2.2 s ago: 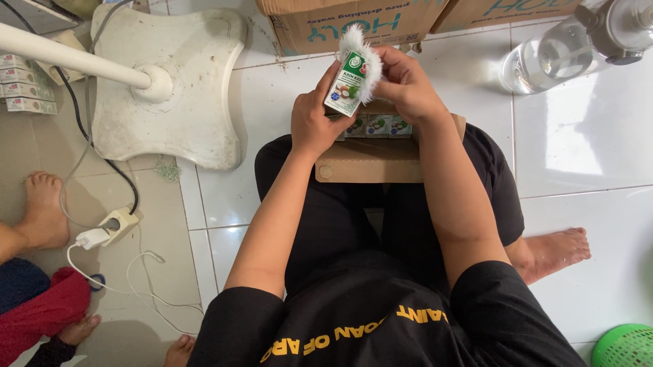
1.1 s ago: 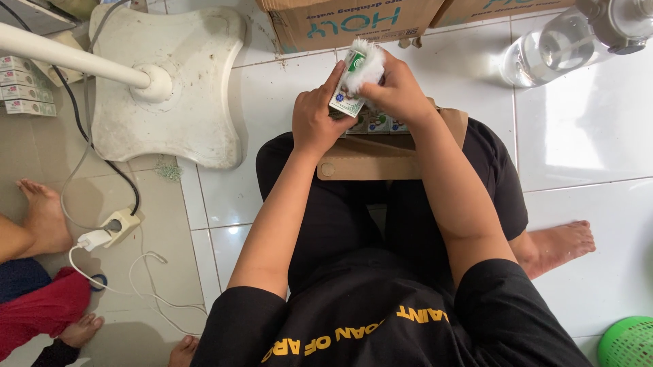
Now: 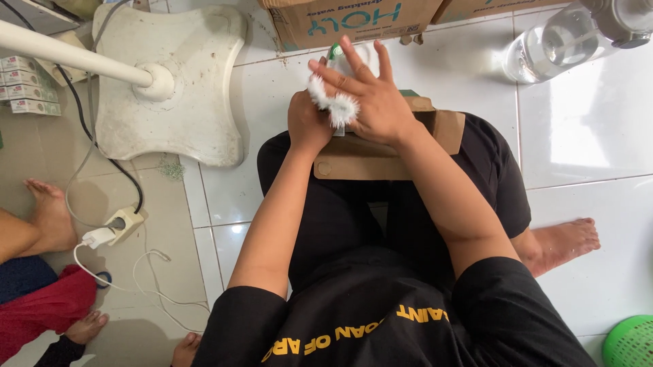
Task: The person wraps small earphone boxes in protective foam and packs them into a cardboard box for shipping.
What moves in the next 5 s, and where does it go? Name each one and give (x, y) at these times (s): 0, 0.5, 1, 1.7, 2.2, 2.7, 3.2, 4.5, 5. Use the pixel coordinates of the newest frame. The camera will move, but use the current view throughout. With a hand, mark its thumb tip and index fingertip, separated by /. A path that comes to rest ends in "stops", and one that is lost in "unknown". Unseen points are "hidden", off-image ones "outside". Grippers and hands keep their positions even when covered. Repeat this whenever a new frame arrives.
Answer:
small green and white carton: (338, 73) (338, 75) (339, 85) (340, 85) (342, 84) (342, 86) (343, 82) (335, 89) (337, 86)
fluffy white cloth: (335, 96) (328, 108) (346, 81) (350, 83) (359, 86) (358, 83) (340, 86) (349, 81) (354, 81)
left hand: (338, 99)/(329, 65) (345, 107)/(327, 72) (355, 106)/(330, 70) (356, 107)/(329, 67) (355, 108)/(331, 67) (359, 106)/(330, 68) (355, 108)/(333, 87) (351, 113)/(331, 72) (353, 114)/(330, 71)
right hand: (329, 113)/(311, 70) (325, 144)/(302, 98) (340, 92)/(340, 31) (350, 98)/(345, 35) (351, 94)/(343, 41) (357, 78)/(339, 72) (366, 102)/(332, 95) (379, 97)/(355, 93) (384, 88)/(354, 54)

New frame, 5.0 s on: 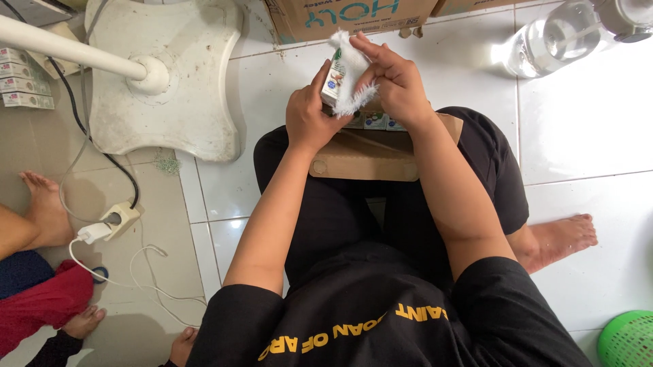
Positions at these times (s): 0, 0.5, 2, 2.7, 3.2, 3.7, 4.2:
fluffy white cloth: (352, 73) (341, 65) (332, 72) (337, 77) (355, 44) (346, 62) (341, 72)
left hand: (351, 107)/(328, 63) (352, 104)/(327, 68) (350, 105)/(324, 77) (353, 107)/(326, 68) (355, 102)/(329, 66) (355, 103)/(326, 76) (349, 102)/(321, 65)
right hand: (383, 81)/(352, 45) (380, 84)/(347, 40) (370, 91)/(338, 47) (378, 96)/(343, 72) (376, 72)/(366, 21) (380, 76)/(360, 30) (379, 87)/(346, 55)

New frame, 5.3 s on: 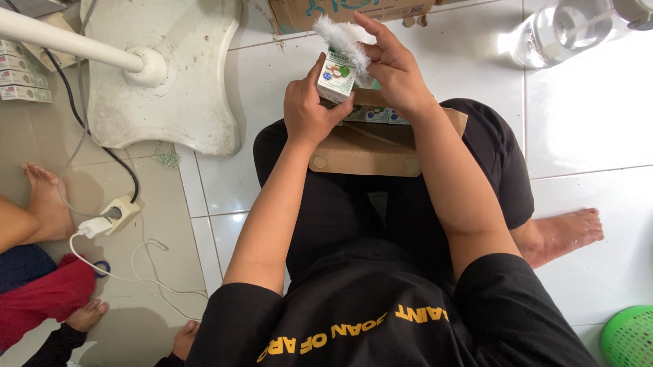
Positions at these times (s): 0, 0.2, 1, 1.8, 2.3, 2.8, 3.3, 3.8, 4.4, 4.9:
small green and white carton: (338, 73) (339, 71) (339, 72) (328, 66) (326, 66) (332, 76) (331, 76) (330, 71) (329, 70) (333, 75)
fluffy white cloth: (345, 45) (349, 41) (350, 39) (342, 79) (344, 81) (338, 50) (337, 46) (328, 83) (321, 77) (340, 46)
left hand: (353, 95)/(322, 56) (353, 94)/(323, 56) (350, 95)/(322, 58) (347, 97)/(317, 61) (345, 95)/(320, 69) (346, 96)/(318, 65) (346, 96)/(316, 62) (343, 98)/(320, 80) (340, 97)/(318, 88) (347, 96)/(317, 62)
right hand: (372, 66)/(355, 18) (368, 65)/(357, 14) (372, 65)/(350, 30) (374, 83)/(340, 61) (373, 84)/(342, 40) (371, 70)/(370, 1) (365, 72)/(355, 10) (363, 89)/(329, 44) (358, 87)/(322, 51) (367, 75)/(349, 17)

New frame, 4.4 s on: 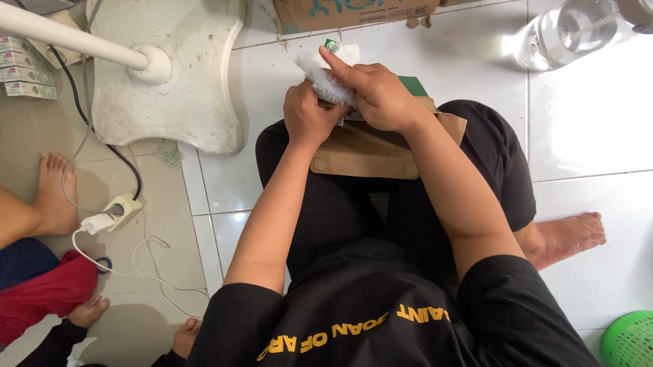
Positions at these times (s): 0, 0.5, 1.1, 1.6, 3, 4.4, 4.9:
small green and white carton: (333, 71) (336, 76) (333, 75) (334, 74) (341, 53) (332, 53) (327, 50)
fluffy white cloth: (324, 79) (345, 48) (354, 63) (359, 66) (367, 30) hidden hidden
left hand: (344, 99)/(322, 89) (350, 98)/(321, 64) (347, 97)/(320, 73) (347, 98)/(321, 72) (362, 73)/(326, 42) (352, 51)/(318, 24) (337, 25)/(317, 7)
right hand: (362, 89)/(326, 53) (371, 78)/(354, 20) (363, 64)/(345, 49) (366, 61)/(348, 58) (368, 41)/(362, 44) unknown

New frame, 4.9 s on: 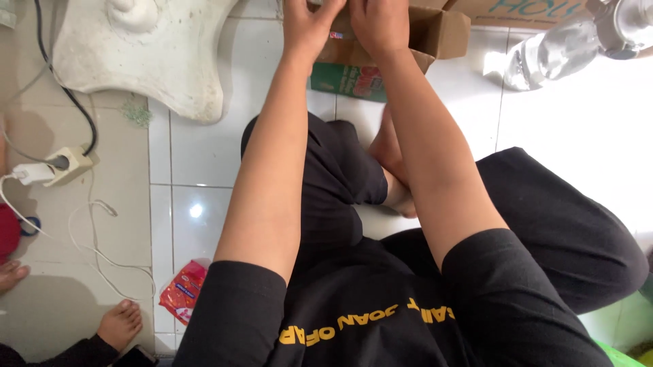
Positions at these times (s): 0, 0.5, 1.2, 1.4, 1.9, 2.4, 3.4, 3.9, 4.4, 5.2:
small green and white carton: (328, 19) (323, 13) (351, 28) (348, 28) (346, 22) (354, 27) (353, 2) (353, 4) (330, 17) (318, 30)
fluffy white cloth: hidden hidden (377, 43) (376, 38) (365, 40) (379, 29) (374, 4) (377, 2) outside outside
left hand: outside (339, 18)/(327, 1) (341, 30)/(343, 30) (350, 40)/(341, 32) (347, 35)/(344, 16) (354, 35)/(356, 20) (359, 14)/(352, 7) (357, 14)/(353, 6) (328, 26)/(334, 18) (314, 41)/(317, 30)

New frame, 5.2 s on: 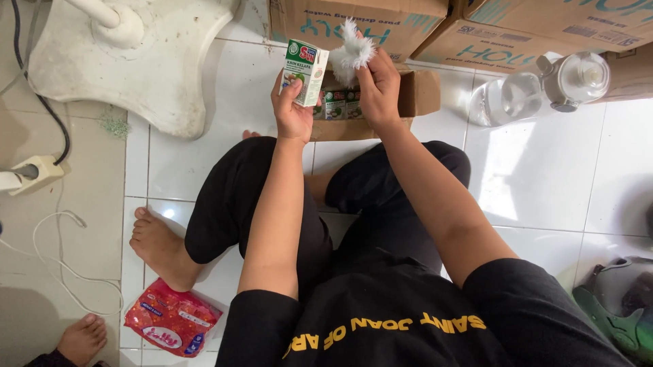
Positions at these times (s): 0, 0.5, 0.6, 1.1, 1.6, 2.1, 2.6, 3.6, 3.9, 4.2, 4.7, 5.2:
small green and white carton: (303, 72) (320, 75) (324, 75) (324, 72) (329, 72) (327, 69) (327, 70) (320, 62) (323, 62) (321, 60) (328, 66) (330, 68)
fluffy white cloth: (351, 53) (357, 54) (360, 56) (357, 71) (360, 68) (357, 65) (358, 69) (348, 73) (353, 70) (352, 71) (361, 65) (367, 60)
left hand: (299, 83)/(302, 72) (316, 81)/(318, 72) (321, 81)/(323, 69) (325, 72)/(319, 63) (329, 74)/(326, 76) (329, 74)/(318, 61) (329, 75)/(318, 60) (322, 65)/(311, 60) (326, 67)/(313, 57) (327, 65)/(314, 55) (324, 65)/(315, 58) (326, 70)/(321, 60)
right hand: (360, 62)/(363, 79) (360, 69)/(358, 66) (358, 75)/(363, 55) (362, 89)/(358, 83) (348, 93)/(351, 110) (346, 92)/(349, 106) (346, 93)/(351, 111) (353, 92)/(347, 110) (350, 90)/(345, 106) (351, 88)/(343, 106) (371, 86)/(361, 71) (365, 81)/(364, 67)

